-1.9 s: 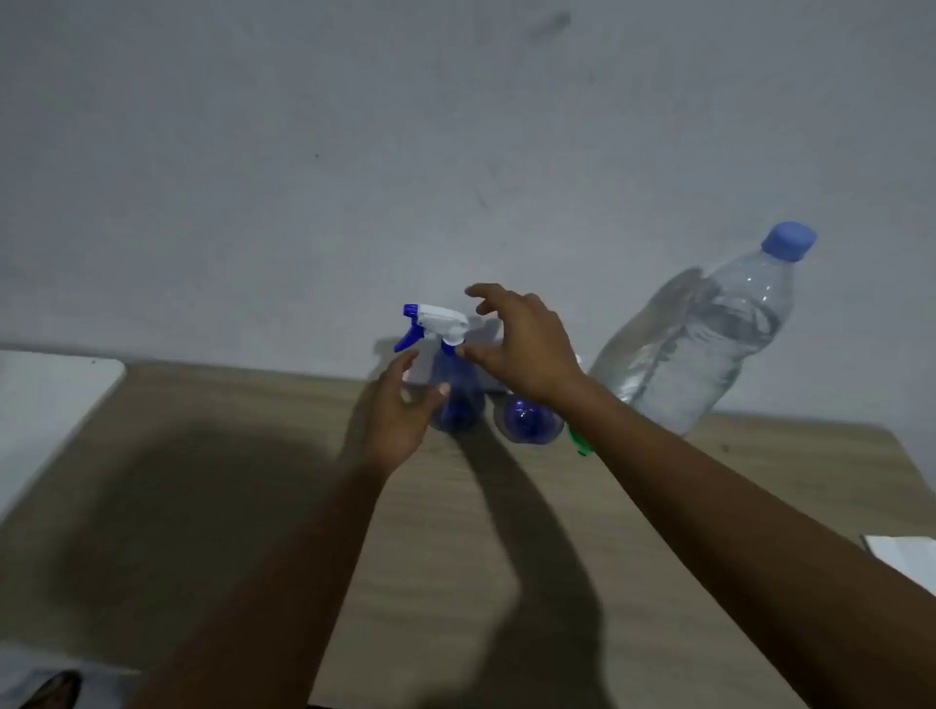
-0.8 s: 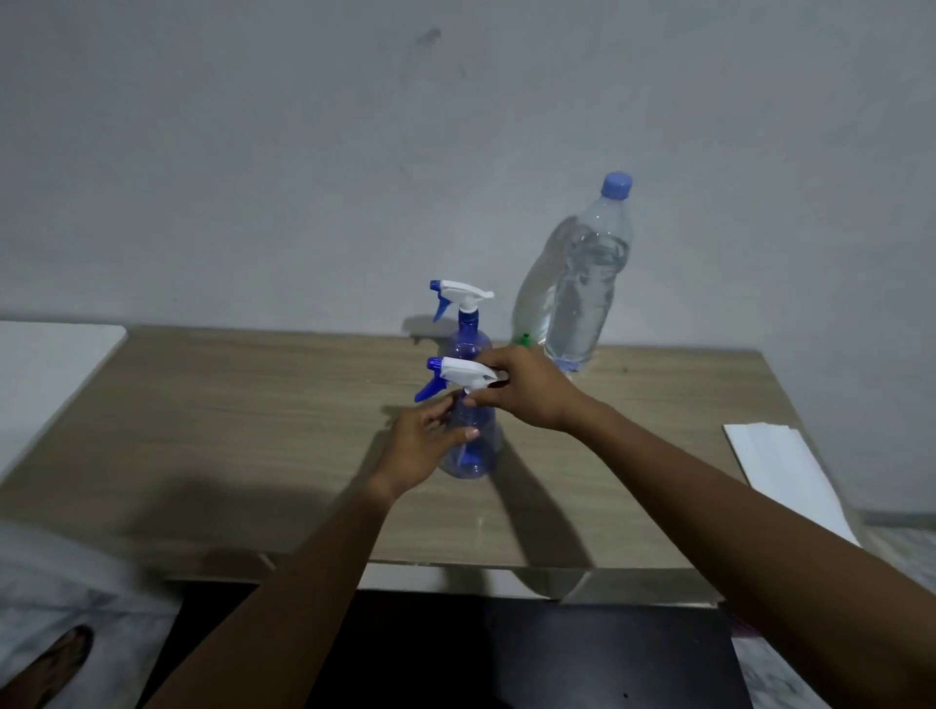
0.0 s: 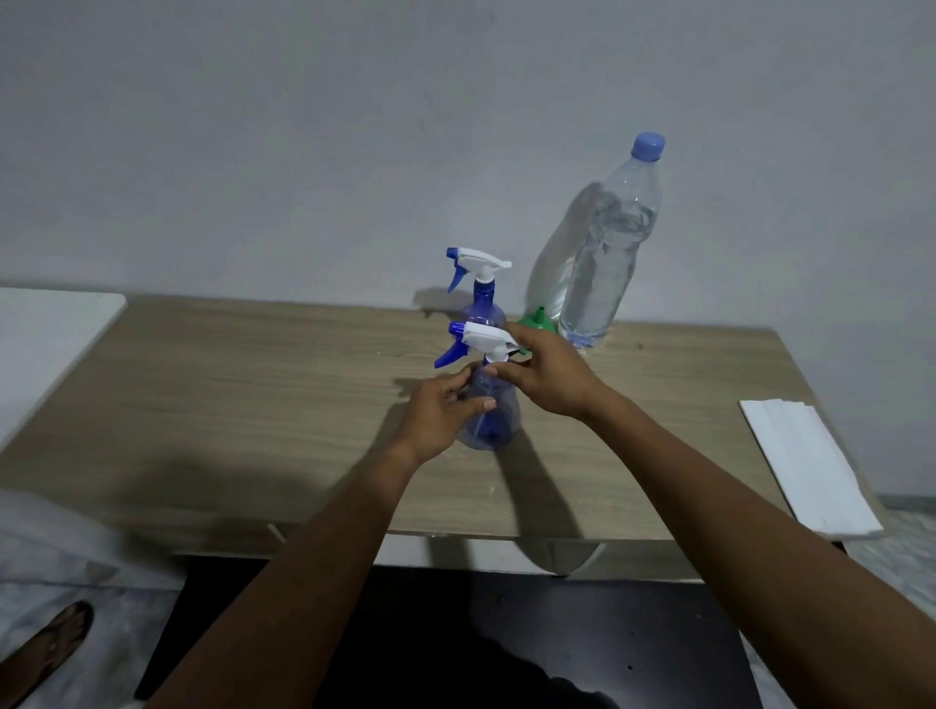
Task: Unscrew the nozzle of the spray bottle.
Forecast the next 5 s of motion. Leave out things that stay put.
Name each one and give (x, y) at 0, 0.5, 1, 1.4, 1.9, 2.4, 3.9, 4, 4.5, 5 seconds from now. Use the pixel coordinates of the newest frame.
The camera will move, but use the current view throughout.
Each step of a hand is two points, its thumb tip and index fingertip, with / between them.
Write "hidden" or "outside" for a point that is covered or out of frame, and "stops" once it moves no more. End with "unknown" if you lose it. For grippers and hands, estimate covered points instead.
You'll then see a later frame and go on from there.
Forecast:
white and blue spray nozzle with tube: (486, 341) (484, 341) (486, 337) (484, 335) (486, 336) (476, 344) (474, 339) (471, 340) (472, 339) (478, 265)
left hand: (489, 403)/(483, 366) (487, 404)/(480, 366) (488, 404)/(479, 367) (487, 401)/(480, 366) (486, 407)/(482, 374) (480, 407)/(479, 375) (476, 408)/(464, 368) stops
right hand: (486, 370)/(484, 336) (485, 372)/(486, 343) (495, 375)/(488, 359) (477, 371)/(486, 347) (475, 370)/(495, 347) (490, 370)/(479, 345) (470, 377)/(487, 352) (476, 375)/(481, 353) (479, 378)/(478, 347) (487, 318)/(489, 296)

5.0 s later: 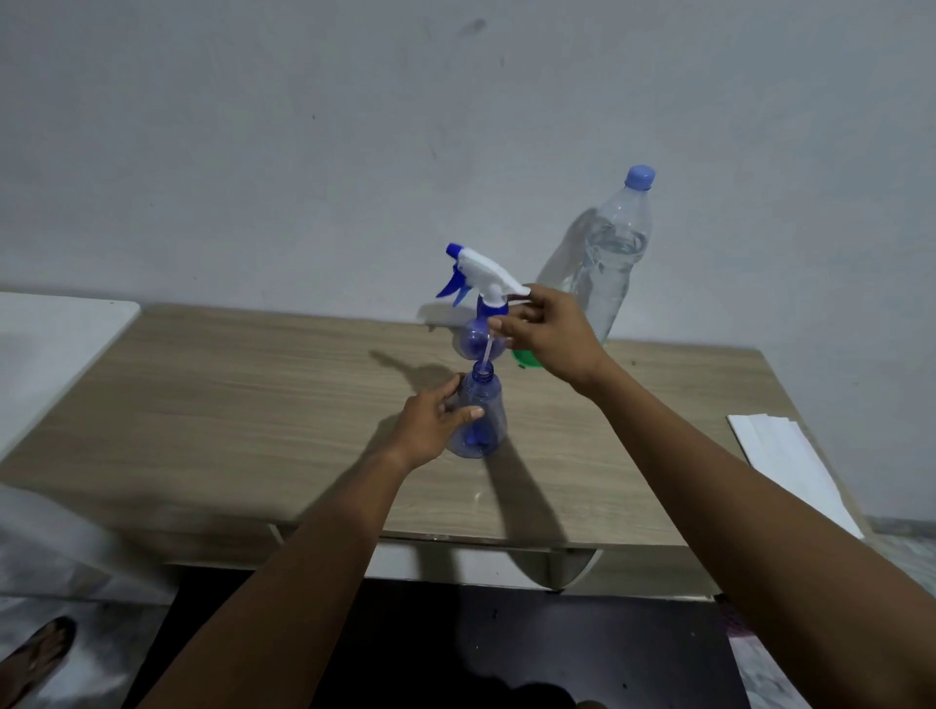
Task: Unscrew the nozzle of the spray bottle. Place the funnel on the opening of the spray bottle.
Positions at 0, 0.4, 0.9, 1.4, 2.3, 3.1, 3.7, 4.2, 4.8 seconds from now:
translucent blue conical spray bottle: (477, 418) (468, 411) (471, 408) (465, 405) (464, 405) (465, 410) (463, 411) (465, 413) (482, 393)
white and blue spray nozzle with tube: (487, 278) (544, 197) (501, 381) stops
green plastic funnel: (526, 357) (526, 357) (526, 357) (526, 357) (524, 319) (520, 329) (474, 335) (473, 342) (470, 343)
left hand: (478, 412)/(473, 380) (482, 400)/(461, 355) (482, 395)/(478, 365) (480, 396)/(478, 372) (474, 398)/(476, 370) (470, 397)/(472, 367) (470, 394)/(476, 372) (469, 393)/(471, 376) (472, 411)/(434, 396)
right hand: (494, 326)/(495, 307) (540, 255)/(555, 237) (513, 399)/(515, 385) (514, 367)/(529, 355) (542, 323)/(547, 328) (501, 369)/(519, 333) (479, 379)/(487, 322) (482, 383)/(490, 334) (513, 379)/(524, 342)

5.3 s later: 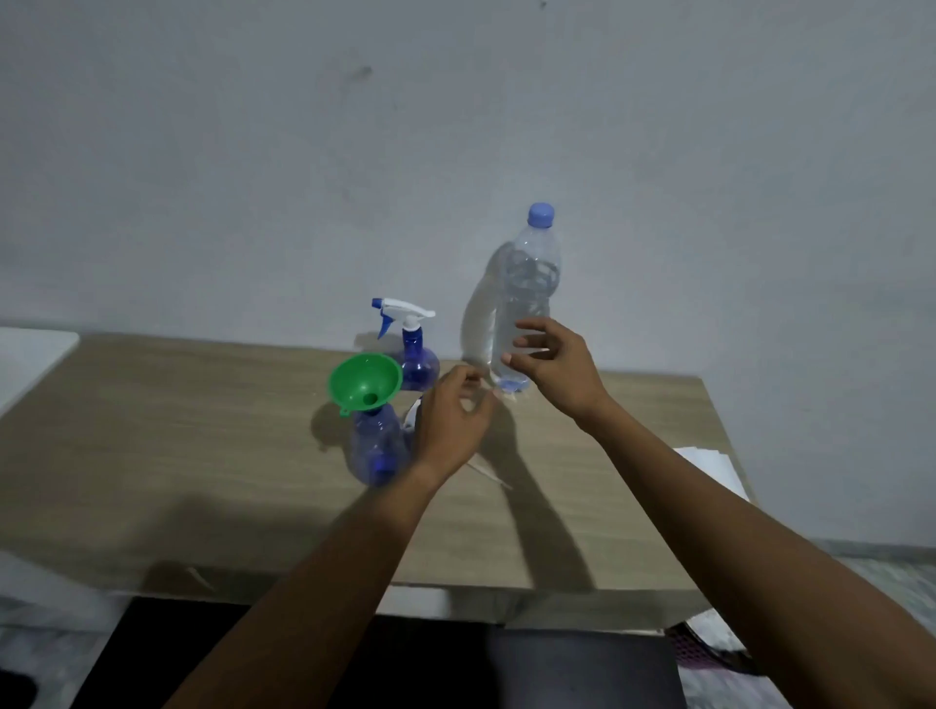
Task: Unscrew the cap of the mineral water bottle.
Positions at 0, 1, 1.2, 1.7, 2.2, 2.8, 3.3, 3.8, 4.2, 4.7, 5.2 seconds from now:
large clear mineral water bottle: (526, 303) (553, 331) (572, 342) (518, 417) (507, 419) (518, 394) stops
light blue bottle cap: (541, 215) (585, 240) (597, 231) (549, 297) (521, 319) (538, 292) (538, 294) (535, 292) (536, 291) (539, 292) (582, 258)
left hand: (495, 392)/(485, 382) (579, 313)/(538, 269) (593, 320)/(559, 275) (543, 399)/(503, 338) (524, 419)/(480, 347) (539, 382)/(508, 312) stops
right hand: (500, 358)/(515, 327) (571, 246)/(582, 243) (581, 234)/(595, 234) (530, 299)/(548, 299) (506, 328)/(524, 319) (517, 303)/(534, 297) (510, 307)/(538, 292) (514, 306)/(532, 294) (526, 300)/(521, 289) (535, 300)/(521, 286) (575, 269)/(571, 246)

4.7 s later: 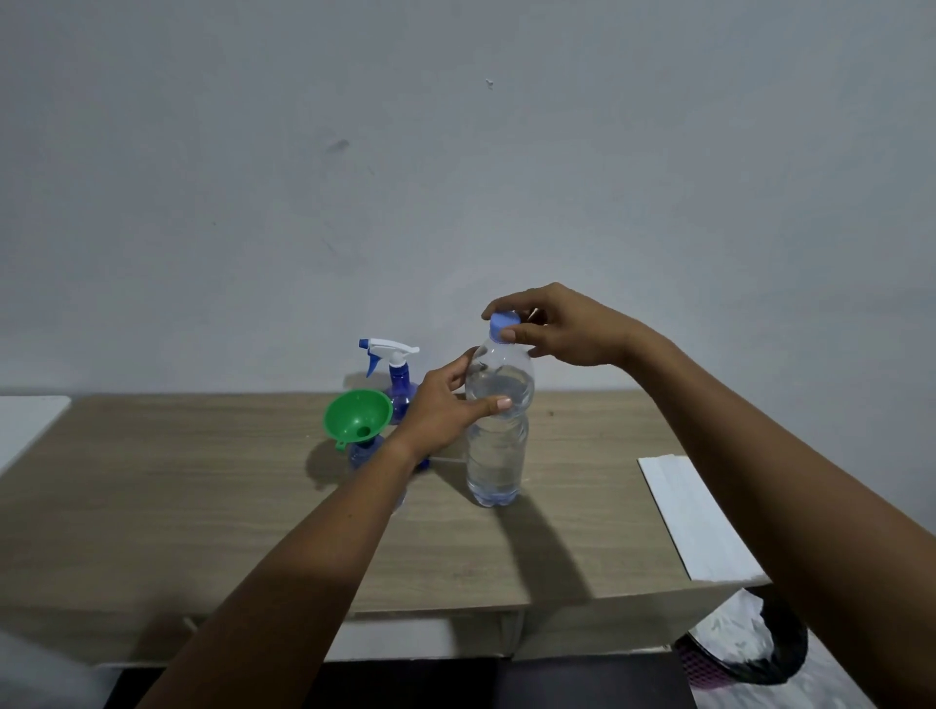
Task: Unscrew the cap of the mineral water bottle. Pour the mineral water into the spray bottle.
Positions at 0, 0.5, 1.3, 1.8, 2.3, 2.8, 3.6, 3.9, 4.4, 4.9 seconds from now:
translucent blue conical spray bottle: (364, 455) (364, 455) (364, 455) (364, 455) (357, 487) stops
large clear mineral water bottle: (499, 420) (500, 417) (503, 414) (486, 419) (448, 432) (435, 442) (455, 464) (472, 472) (485, 481) (479, 486)
light blue bottle cap: (505, 323) (540, 291) (539, 511) stops
left hand: (510, 404)/(483, 348) (508, 405)/(483, 346) (502, 419)/(469, 369) (380, 507)/(365, 516) (386, 478)/(368, 448) (379, 471)/(373, 450) stops
right hand: (502, 331)/(489, 319) (534, 301)/(529, 281) (499, 463)/(537, 404) (461, 426)/(503, 370) (428, 433)/(478, 381) (420, 432)/(438, 371) (430, 459)/(418, 395) (438, 464)/(428, 406) (447, 479)/(442, 426) (438, 486)/(439, 433)

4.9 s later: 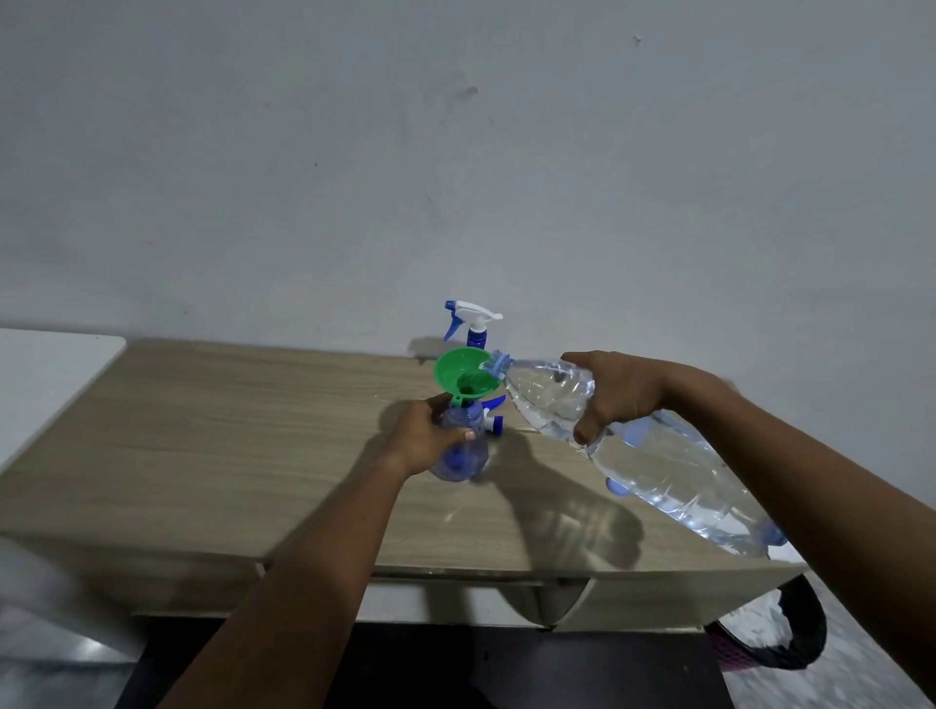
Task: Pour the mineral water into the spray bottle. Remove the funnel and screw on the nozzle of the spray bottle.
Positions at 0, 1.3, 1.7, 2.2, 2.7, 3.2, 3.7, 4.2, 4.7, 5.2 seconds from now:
translucent blue conical spray bottle: (459, 443) (461, 443) (459, 443) (463, 442) (466, 441) (460, 461) (453, 463) (434, 442) (437, 438) (440, 434)
white and blue spray nozzle with tube: (490, 420) (490, 420) (490, 420) (490, 420) (490, 420) (490, 420) (490, 420) (490, 420) (490, 420) (475, 406)
green plastic funnel: (467, 373) (467, 373) (467, 373) (467, 373) (467, 373) (467, 373) (478, 367) (502, 452) stops
large clear mineral water bottle: (633, 446) (633, 448) (603, 426) (598, 380) (606, 377) (609, 366) stops
left hand: (472, 437)/(468, 407) (472, 437)/(464, 409) (472, 437)/(467, 409) (471, 438)/(468, 412) (470, 436)/(472, 416) (467, 453)/(467, 436) (453, 469)/(456, 432) (438, 447)/(437, 407) stops
right hand: (577, 445)/(563, 395) (579, 445)/(564, 397) (572, 427)/(559, 364) (571, 370)/(622, 323) (574, 375)/(645, 329) (477, 445)/(497, 379) (477, 407)/(486, 360) (499, 483)/(507, 429) (483, 457)/(505, 411) (462, 422)/(480, 415)

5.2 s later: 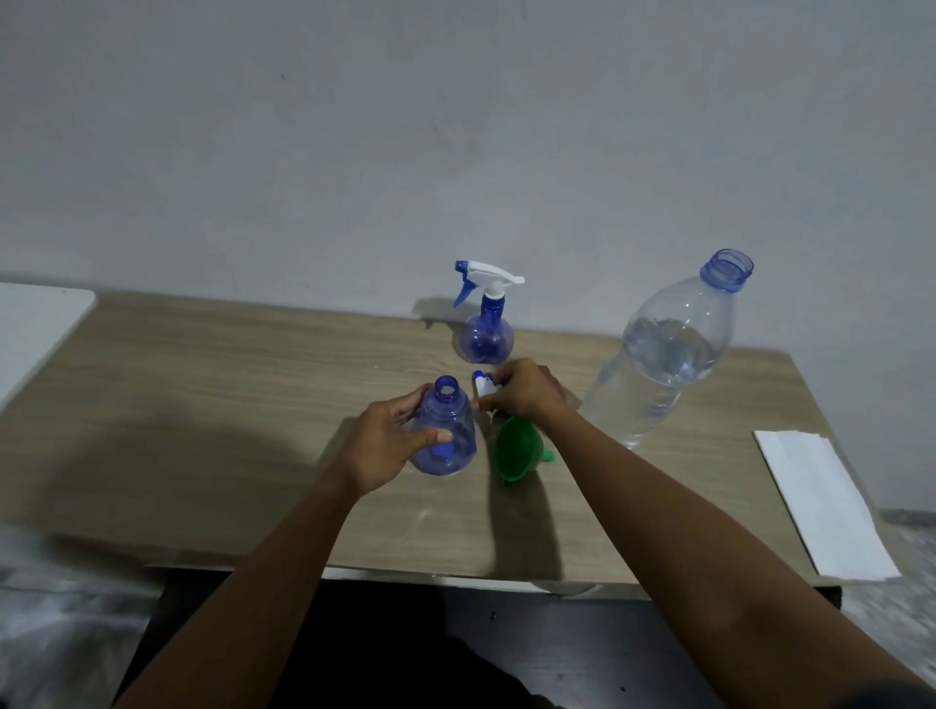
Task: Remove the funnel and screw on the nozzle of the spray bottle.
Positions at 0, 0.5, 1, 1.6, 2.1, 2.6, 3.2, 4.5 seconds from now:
white and blue spray nozzle with tube: (487, 386) (477, 356) (484, 226) (448, 268) (437, 360) (428, 365) (437, 366) (435, 369)
right hand: (471, 406)/(492, 396) (480, 368)/(485, 356) (499, 251)/(494, 214) (461, 283)/(454, 258) (445, 371)/(439, 355) (436, 372)/(429, 357) (445, 400)/(436, 373) (455, 398)/(435, 381)

